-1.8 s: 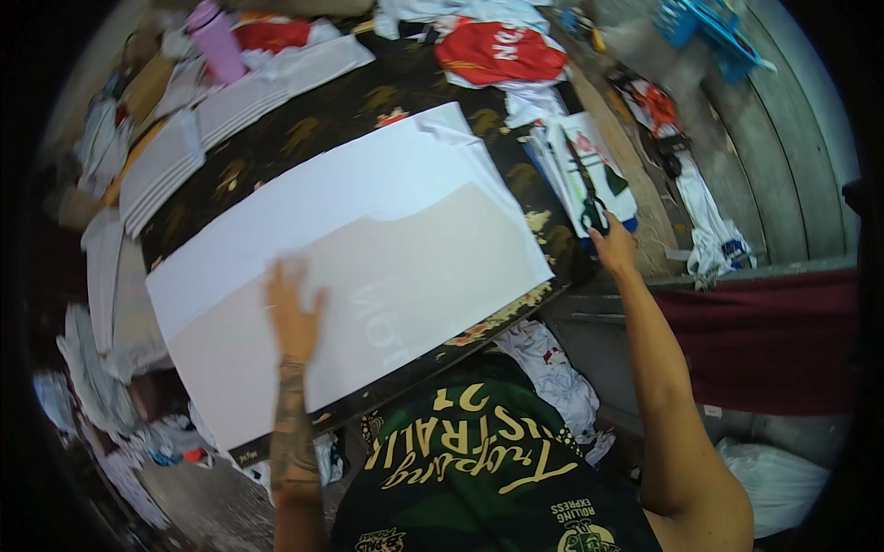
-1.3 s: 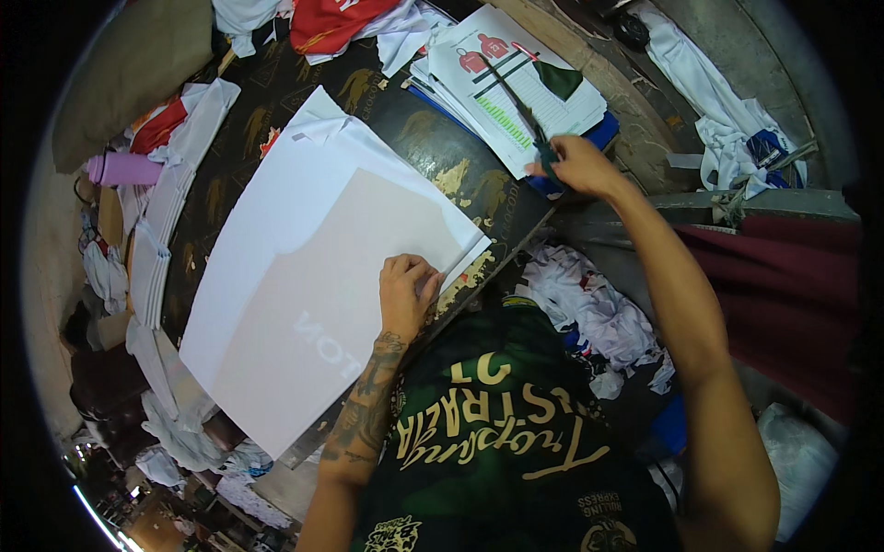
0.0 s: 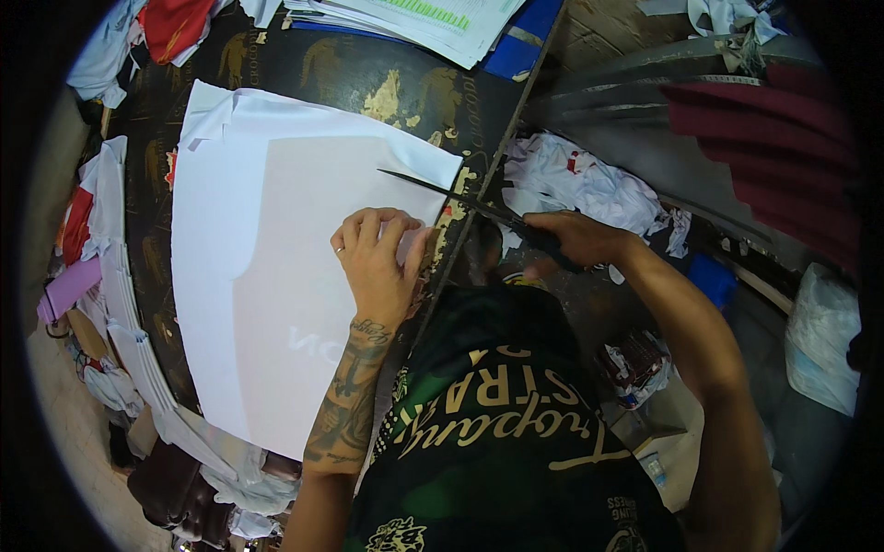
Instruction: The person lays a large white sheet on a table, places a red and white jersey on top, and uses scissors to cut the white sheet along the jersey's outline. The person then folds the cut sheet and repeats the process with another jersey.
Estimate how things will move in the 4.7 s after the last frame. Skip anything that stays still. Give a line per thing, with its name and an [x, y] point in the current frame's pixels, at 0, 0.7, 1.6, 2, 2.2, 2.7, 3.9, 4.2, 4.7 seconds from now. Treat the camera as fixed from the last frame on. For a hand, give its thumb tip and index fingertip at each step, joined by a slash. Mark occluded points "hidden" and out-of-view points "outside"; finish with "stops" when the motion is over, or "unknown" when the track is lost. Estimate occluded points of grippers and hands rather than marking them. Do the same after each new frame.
large green-handled scissors: [495, 214] [465, 234] [439, 143] [423, 145] [400, 144] [359, 113] [300, 121] [299, 153] [292, 232]
left hand: [423, 229]/[414, 225] [420, 239]/[418, 230] [410, 216]/[393, 188] [412, 215]/[394, 190] [411, 214]/[393, 191] [375, 186]/[350, 168] [365, 164]/[331, 157] [356, 172]/[320, 161] [367, 291]/[355, 275]
right hand: [523, 276]/[529, 247] [475, 303]/[512, 293] [497, 187]/[529, 163] [488, 191]/[528, 166] [454, 195]/[498, 168] [424, 128]/[479, 101] [334, 88]/[320, 43] [334, 139]/[331, 88] [338, 251]/[344, 189]

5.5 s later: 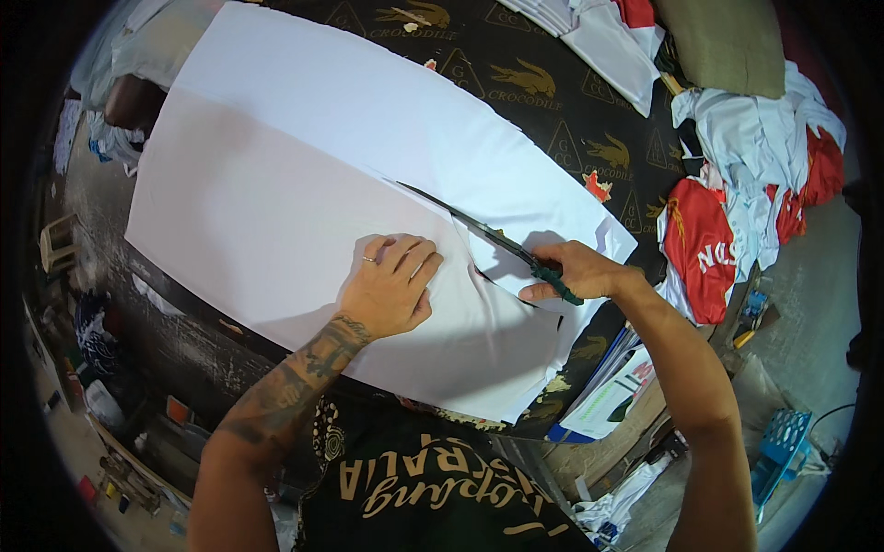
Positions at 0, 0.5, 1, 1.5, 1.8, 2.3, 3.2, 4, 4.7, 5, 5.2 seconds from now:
large green-handled scissors: [506, 243] [466, 217] [398, 179] [357, 156] [315, 134] [246, 104] [471, 311] [521, 432] [564, 414] stops
large white fabric sheet: [414, 138] [414, 138] [414, 138] [414, 138] [414, 138] [414, 138] [395, 120] [481, 541] hidden hidden hidden
small green fabric piece: [620, 411] [620, 411] [620, 411] [620, 411] [620, 411] [620, 411] [620, 411] [620, 411] [621, 405] [621, 441] [589, 459]
left hand: [422, 292]/[435, 258] [430, 299]/[444, 263] [441, 306]/[452, 263] [444, 303]/[454, 267] [447, 309]/[454, 270] [447, 314]/[462, 277] [345, 101]/[305, 54] [513, 323]/[533, 310] [488, 412]/[496, 404] [538, 433]/[565, 399] [564, 457]/[581, 425]
right hand: [522, 297]/[548, 281] [489, 283]/[534, 266] [439, 247]/[489, 233] [401, 224]/[450, 208] [365, 207]/[419, 185] [287, 166]/[346, 140] [452, 337]/[465, 363] [478, 431]/[489, 434] [607, 404]/[608, 405] [613, 440]/[612, 432] [585, 457]/[582, 449]

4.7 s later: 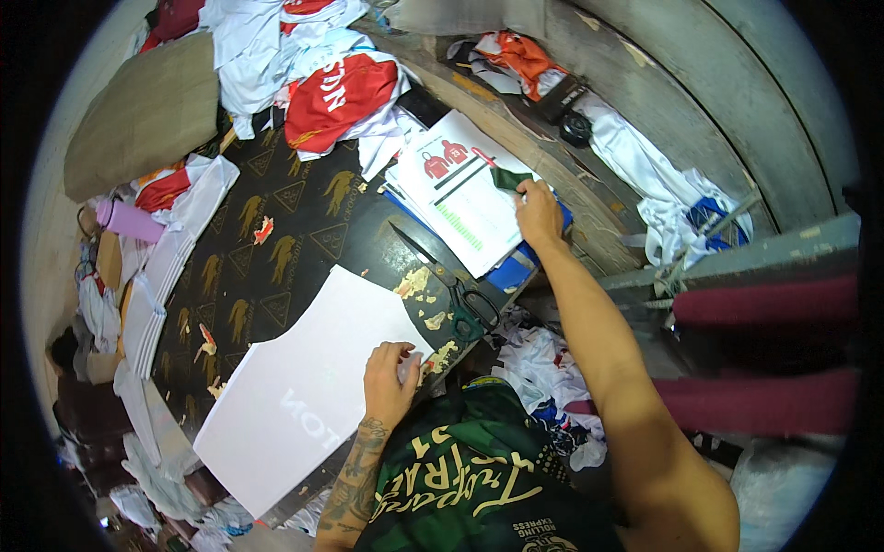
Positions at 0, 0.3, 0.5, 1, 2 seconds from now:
small green fabric piece: [510, 179] [458, 222] [424, 290] [373, 424] [405, 347]
left hand: [415, 360]/[408, 350] [437, 323]/[412, 282] [436, 314]/[440, 270] [397, 416]/[393, 418] [401, 329]/[398, 315]
right hand: [517, 194]/[523, 192] [484, 222]/[480, 219] [459, 280]/[454, 279] [397, 417]/[400, 400] [436, 347]/[447, 359]

